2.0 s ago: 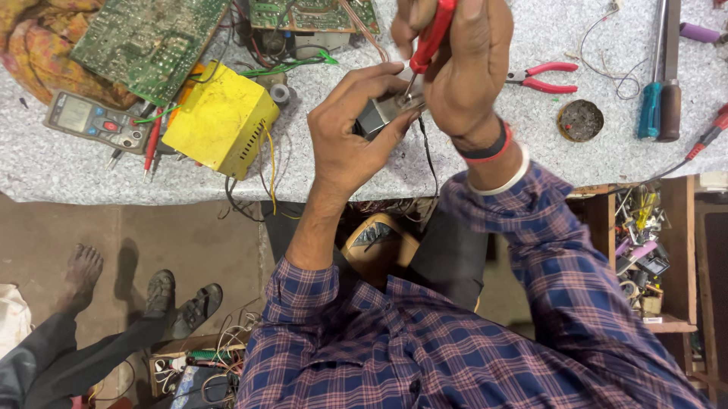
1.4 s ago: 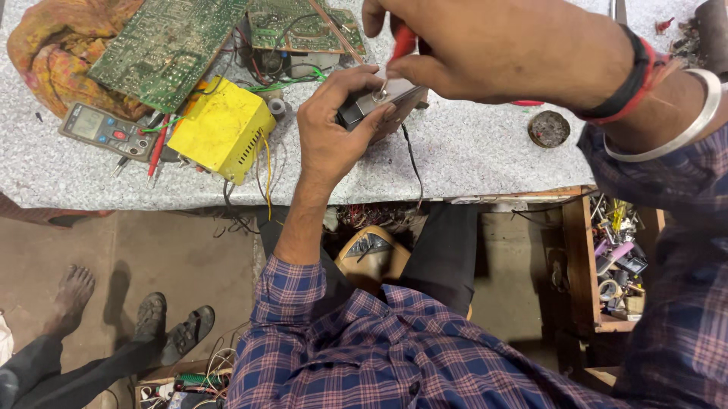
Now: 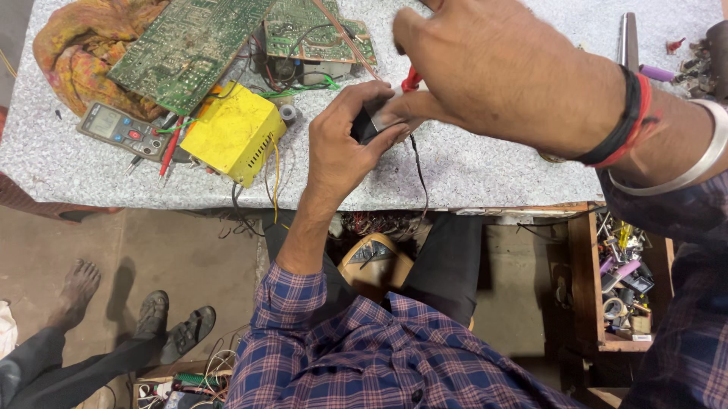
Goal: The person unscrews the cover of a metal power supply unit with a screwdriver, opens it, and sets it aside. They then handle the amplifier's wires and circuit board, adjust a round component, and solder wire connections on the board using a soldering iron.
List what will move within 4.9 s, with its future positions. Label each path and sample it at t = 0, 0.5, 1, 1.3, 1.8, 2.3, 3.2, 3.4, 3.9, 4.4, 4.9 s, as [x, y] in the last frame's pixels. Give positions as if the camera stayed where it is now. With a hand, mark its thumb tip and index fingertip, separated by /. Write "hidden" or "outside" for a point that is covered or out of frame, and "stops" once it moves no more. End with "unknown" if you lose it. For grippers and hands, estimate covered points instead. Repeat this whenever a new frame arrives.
red-handled screwdriver: [411, 81] [412, 78] [400, 97] [413, 73] [417, 73] [491, 29] [503, 58] [439, 62] [423, 83] [417, 88] [422, 90]
metal power supply unit (chassis): [378, 120] [387, 121] [392, 121] [394, 119] [392, 122] [398, 108] [382, 114] [381, 115] [377, 125] stops
vented metal cover: [384, 117] [392, 116] [400, 114] [400, 113] [392, 116] [410, 89] [398, 67] [398, 68] [387, 86] [388, 89] [397, 80]
left hand: [405, 129]/[385, 91] [406, 129]/[390, 101] [403, 126]/[388, 101] [401, 125]/[387, 104] [397, 118]/[384, 102] [390, 110]/[385, 99] [384, 84]/[367, 64] [381, 86]/[376, 70] [381, 96]/[383, 70] [385, 98]/[387, 78] [382, 101]/[375, 78]
right hand: [395, 118]/[424, 47] [397, 91]/[409, 66] [406, 90]/[438, 65] [407, 95]/[439, 66] [397, 105]/[411, 49] [473, 41]/[490, 3] [487, 50]/[487, 52] [435, 71]/[436, 61] [407, 86]/[407, 70] [401, 88]/[401, 69] [400, 91]/[403, 72]

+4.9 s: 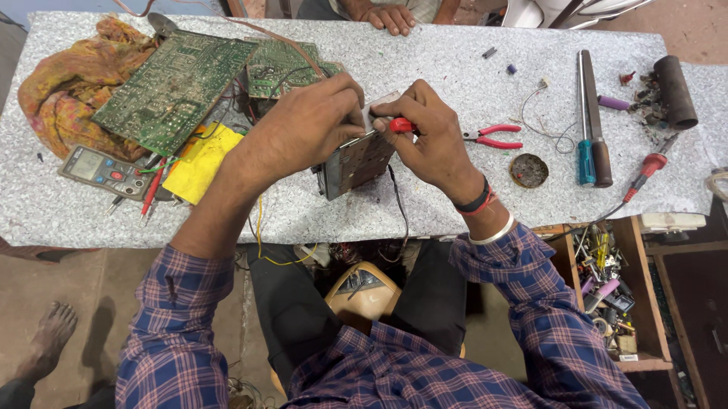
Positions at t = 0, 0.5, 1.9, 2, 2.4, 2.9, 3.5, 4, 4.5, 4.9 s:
red-handled screwdriver: [397, 126] [396, 128] [412, 132] [412, 134] [405, 141] [455, 157] [422, 151] [408, 156] [465, 56] [367, 85]
metal power supply unit (chassis): [356, 162] [356, 162] [359, 160] [360, 162] [362, 160] [363, 154] [352, 173] [342, 155] [373, 164] [371, 175]
vented metal cover: [373, 117] [372, 113] [381, 101] [381, 102] [381, 103] [372, 135] [367, 165] [351, 153] [385, 159] [378, 172]
left hand: [360, 137]/[352, 116] [361, 131]/[353, 106] [370, 109]/[356, 104] [369, 112]/[355, 109] [366, 126]/[357, 111] [343, 190]/[318, 160] [339, 198]/[354, 186] [308, 129]/[296, 105] [371, 163]/[348, 125] [381, 175]/[367, 140]
right hand: [376, 127]/[378, 110] [378, 125]/[378, 107] [372, 123]/[378, 108] [373, 123]/[381, 110] [374, 124]/[376, 113] [444, 156]/[451, 152] [400, 159]/[397, 170] [379, 173]/[390, 161] [462, 77]/[449, 47] [362, 104]/[375, 39]

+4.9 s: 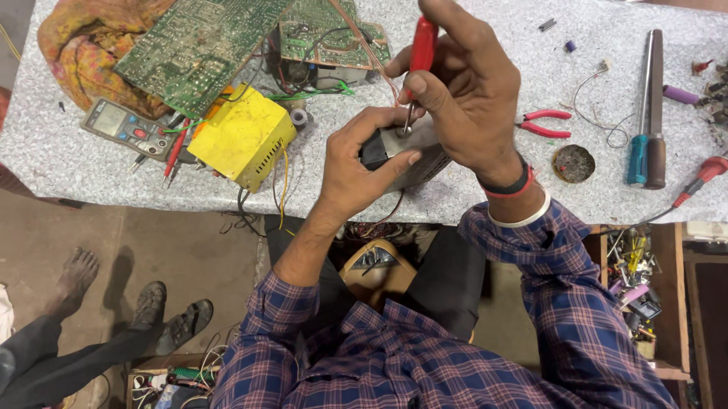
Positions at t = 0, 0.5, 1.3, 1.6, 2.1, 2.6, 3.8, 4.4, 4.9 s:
red-handled screwdriver: [421, 57] [435, 65] [416, 84] [410, 72] [410, 77] [410, 81] [420, 88] [435, 85] [441, 85]
left hand: [417, 157]/[407, 118] [422, 160]/[412, 121] [418, 160]/[408, 122] [418, 156]/[407, 119] [419, 151]/[407, 117] [417, 150]/[404, 117] [408, 153]/[383, 121] stops
right hand: [414, 78]/[437, 2] [426, 82]/[449, 28] [418, 71]/[409, 42] [408, 57]/[405, 23] [400, 72]/[387, 41] [407, 76]/[405, 40] [425, 77]/[423, 54] [421, 97]/[429, 79] [423, 103]/[440, 69]

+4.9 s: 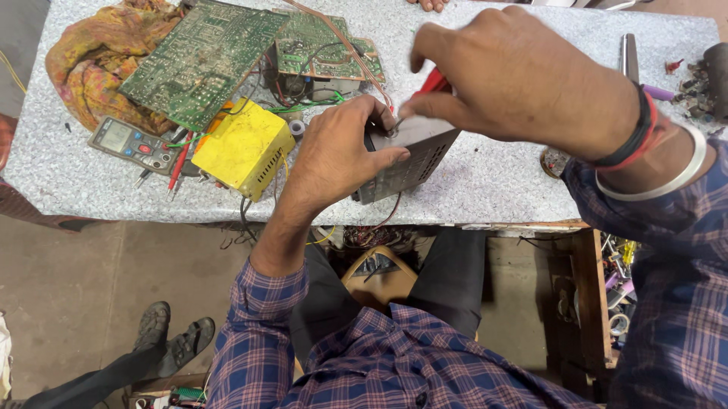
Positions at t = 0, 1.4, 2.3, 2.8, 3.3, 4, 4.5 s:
red-handled screwdriver: [430, 87] [483, 127] [462, 138] [450, 144] stops
metal power supply unit (chassis): [407, 157] [403, 154] [396, 164] [387, 141] [368, 153] [394, 162] [403, 164]
vented metal cover: [415, 153] [412, 153] [403, 165] [396, 135] [367, 163] [393, 181] [401, 183]
left hand: [405, 156]/[383, 127] [390, 123]/[383, 116] [396, 116]/[391, 114] [385, 149]/[352, 104] [286, 151]/[297, 119] [345, 164]/[322, 134] [356, 166]/[347, 150]
right hand: [414, 105]/[428, 74] [463, 118]/[470, 111] [397, 120]/[404, 107] [471, 109]/[478, 102] [469, 162]/[471, 139] [459, 176]/[463, 140] [469, 160]/[469, 148]

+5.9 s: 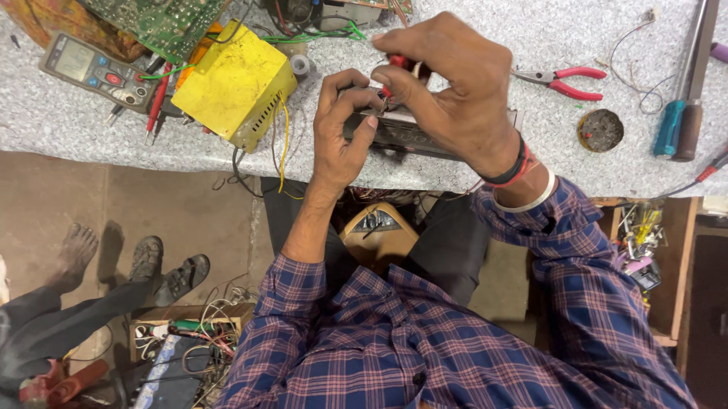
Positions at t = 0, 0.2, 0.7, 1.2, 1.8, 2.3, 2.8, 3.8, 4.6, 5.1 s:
red-handled screwdriver: [392, 75] [384, 70] [389, 71] [396, 74] [409, 70] [420, 67] [503, 125] [483, 100] stops
metal power supply unit (chassis): [407, 125] [404, 123] [413, 120] [420, 122] [414, 126] [422, 120] [422, 110] [400, 123] [408, 111] [405, 112]
vented metal cover: [407, 139] [404, 138] [421, 140] [428, 138] [422, 140] [425, 137] [421, 135] [391, 138] [407, 136] [404, 135]
left hand: [372, 119]/[375, 104] [369, 120]/[371, 104] [372, 116]/[375, 102] [373, 115]/[374, 98] [378, 111]/[375, 95] [378, 116]/[373, 103] [374, 106]/[370, 94] [370, 106]/[360, 103] [357, 104]/[334, 67] [344, 101]/[332, 76]
right hand: [383, 76]/[381, 41] [382, 70]/[368, 45] [391, 60]/[375, 25] [392, 82]/[388, 61] [375, 99]/[383, 58] [403, 88]/[413, 63] [497, 120]/[495, 99] [389, 126]/[389, 111] [514, 82]/[522, 78] [501, 124]/[501, 96]

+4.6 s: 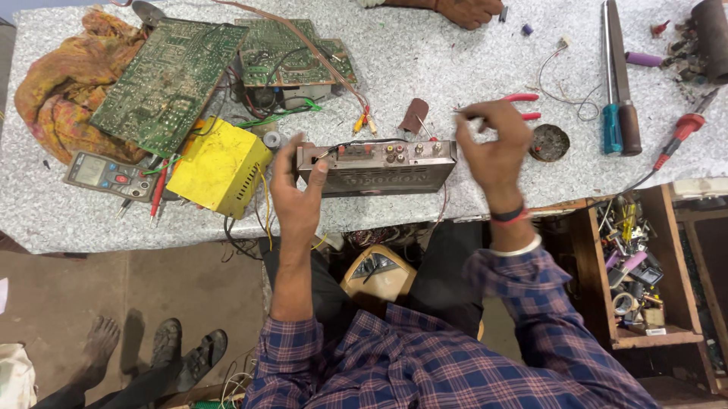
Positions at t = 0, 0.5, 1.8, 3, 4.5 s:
metal power supply unit (chassis): [378, 159] [375, 160] [375, 180] [373, 166] [370, 140]
vented metal cover: [378, 180] [376, 180] [378, 195] [379, 192] [377, 206]
left hand: [327, 161]/[304, 135] [316, 161]/[303, 143] [318, 196]/[298, 177] [313, 173]/[298, 180] [320, 205]/[306, 176]
right hand: [459, 118]/[465, 113] [455, 154]/[450, 131] [431, 160]/[454, 157] [439, 150]/[452, 146] [434, 174]/[432, 151]

